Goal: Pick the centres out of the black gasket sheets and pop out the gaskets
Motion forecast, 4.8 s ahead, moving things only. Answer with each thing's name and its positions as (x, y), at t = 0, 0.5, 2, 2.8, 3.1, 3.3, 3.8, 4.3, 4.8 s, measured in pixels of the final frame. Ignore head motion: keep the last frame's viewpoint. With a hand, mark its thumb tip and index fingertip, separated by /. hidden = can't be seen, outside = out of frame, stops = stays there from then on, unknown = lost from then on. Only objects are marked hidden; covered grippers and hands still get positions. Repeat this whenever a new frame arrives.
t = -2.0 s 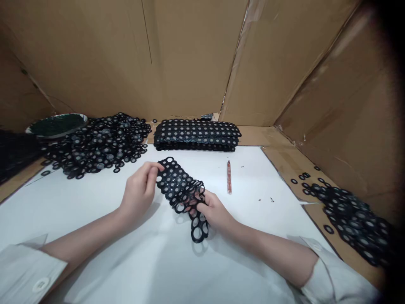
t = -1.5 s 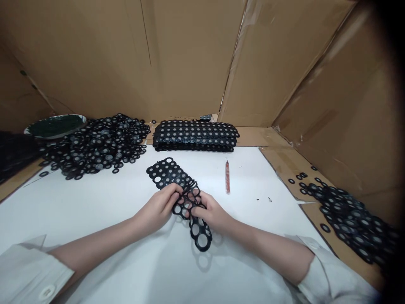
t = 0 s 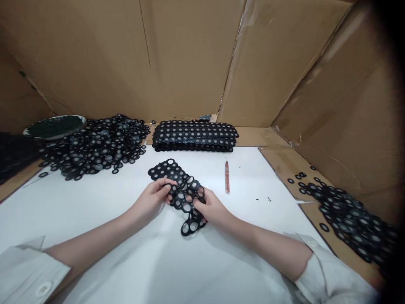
black perforated gasket sheet: (184, 193) (184, 193) (187, 193) (185, 197) (186, 201) (187, 202) (185, 206) (182, 209) (182, 208)
handful of black gaskets: hidden (164, 187) (167, 205) (157, 190) (160, 185) (159, 184) (159, 181) (159, 179) (167, 194)
left hand: (174, 186)/(177, 185) (168, 178)/(167, 185) (177, 205)/(179, 201) (166, 181)/(166, 184) (170, 169)/(166, 184) (184, 184)/(185, 187) (188, 189)/(189, 193) (165, 166)/(165, 171) (179, 183)/(178, 185)
right hand: (192, 200)/(187, 196) (187, 199)/(191, 200) (193, 203)/(186, 198) (192, 195)/(187, 206) (188, 199)/(192, 197) (190, 196)/(192, 199) (192, 193)/(190, 202) (191, 201)/(190, 209) (190, 204)/(190, 202)

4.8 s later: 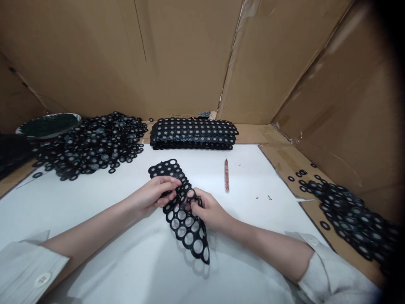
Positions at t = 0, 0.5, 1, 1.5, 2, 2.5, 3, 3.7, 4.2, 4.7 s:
black perforated gasket sheet: (181, 209) (182, 209) (183, 215) (188, 212) (187, 211) (185, 211) (184, 208) (191, 209) stops
handful of black gaskets: (165, 194) (162, 189) (160, 184) hidden hidden hidden hidden hidden hidden hidden
left hand: (178, 183)/(177, 185) (187, 199)/(187, 202) (172, 172)/(167, 184) (184, 201)/(186, 195) (186, 202)/(187, 199) (176, 179)/(174, 186) (162, 164)/(163, 174) (187, 197)/(180, 204) (177, 191)/(181, 191) (179, 191)/(180, 196)
right hand: (189, 204)/(188, 202) (190, 206)/(189, 204) (186, 206)/(195, 207) (188, 202)/(192, 195) (188, 201)/(190, 194) (189, 204)/(186, 198) (192, 200)/(191, 194) (191, 196)/(184, 198) (193, 191)/(191, 189) (188, 200)/(188, 191)

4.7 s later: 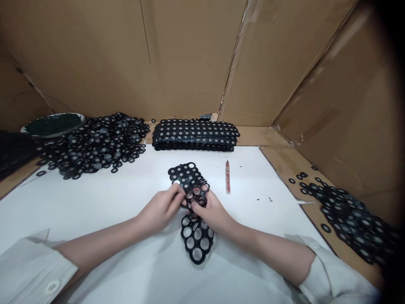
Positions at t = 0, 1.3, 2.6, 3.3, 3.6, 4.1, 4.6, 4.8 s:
black perforated gasket sheet: (194, 208) (196, 211) (190, 214) (192, 215) (192, 216) (191, 215) (190, 212) (189, 218)
handful of black gaskets: hidden hidden (163, 178) (172, 193) (169, 190) (165, 186) (161, 181) (168, 185)
left hand: (181, 190)/(182, 196) (188, 200)/(191, 200) (173, 173)/(174, 176) (180, 191)/(180, 195) (184, 194)/(185, 197) (186, 198)/(185, 200) (173, 176)/(174, 182) (177, 181)/(177, 184)
right hand: (190, 200)/(190, 191) (190, 195)/(189, 202) (189, 206)/(186, 210) (188, 199)/(193, 198) (191, 196)/(191, 195) (191, 194)/(191, 195) (189, 196)/(194, 199) (187, 197)/(190, 202)

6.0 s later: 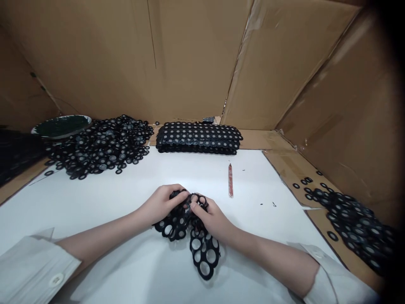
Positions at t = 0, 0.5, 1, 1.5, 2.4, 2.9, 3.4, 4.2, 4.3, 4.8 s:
black perforated gasket sheet: (192, 224) (187, 226) (183, 221) (182, 219) (198, 225) stops
handful of black gaskets: (175, 194) (172, 195) (81, 122) hidden hidden hidden hidden hidden hidden hidden
small black gasket ring: hidden hidden hidden hidden (125, 208) (125, 208) (125, 216) hidden hidden hidden
left hand: (188, 194)/(189, 201) (185, 193)/(185, 205) (96, 122)/(98, 126) (92, 128)/(86, 125) (184, 201)/(187, 203) (184, 206)/(187, 204) (121, 226)/(131, 213) (124, 131)/(124, 134) (133, 134)/(133, 136) (170, 180)/(172, 191)
right hand: (192, 203)/(194, 211) (190, 203)/(191, 212) (191, 204)/(192, 210) (195, 220)/(196, 213) (189, 209)/(193, 206) (188, 209)/(194, 209) (189, 210)/(195, 208) (189, 208)/(192, 210) (190, 207)/(192, 208) (189, 210)/(186, 210)

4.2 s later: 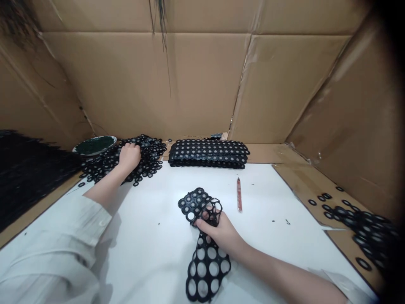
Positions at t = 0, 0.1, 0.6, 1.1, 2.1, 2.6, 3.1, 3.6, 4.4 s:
black perforated gasket sheet: (205, 238) (206, 238) (206, 240) (204, 246) (206, 252) (201, 254) (207, 257) (211, 251) (218, 256)
left hand: (143, 148)/(142, 150) (151, 151)/(150, 152) (181, 192)/(182, 202) (192, 217)/(195, 221) (188, 213)/(189, 213) (180, 197)/(181, 196) (186, 200)/(190, 207) (179, 187)/(180, 184) (195, 218)/(190, 221)
right hand: (198, 220)/(201, 222) (199, 218)/(201, 220) (197, 221)/(195, 221) (197, 225)/(197, 227) (193, 235)/(189, 227) (195, 240)/(187, 243) (191, 233)/(190, 245) (199, 221)/(190, 215) (196, 225)/(197, 214)

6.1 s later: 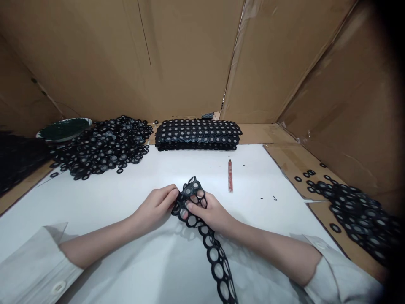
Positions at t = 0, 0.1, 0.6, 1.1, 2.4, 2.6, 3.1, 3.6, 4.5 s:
black perforated gasket sheet: (204, 228) (204, 227) (204, 228) (202, 227) (212, 241) (193, 233) (198, 241) (203, 243) (206, 247)
left hand: (179, 190)/(175, 205) (161, 175)/(161, 190) (178, 193)/(174, 201) (163, 175)/(161, 187) (180, 196)/(176, 207) (165, 179)/(163, 190) (166, 182)/(163, 192) (151, 171)/(151, 182) (178, 197)/(174, 207)
right hand: (187, 204)/(186, 205) (190, 203)/(187, 203) (191, 206)/(182, 201) (193, 211)/(182, 204) (191, 197)/(189, 200) (189, 197)/(192, 207) (188, 200)/(186, 205) (191, 203)/(192, 209) (184, 202)/(195, 211)

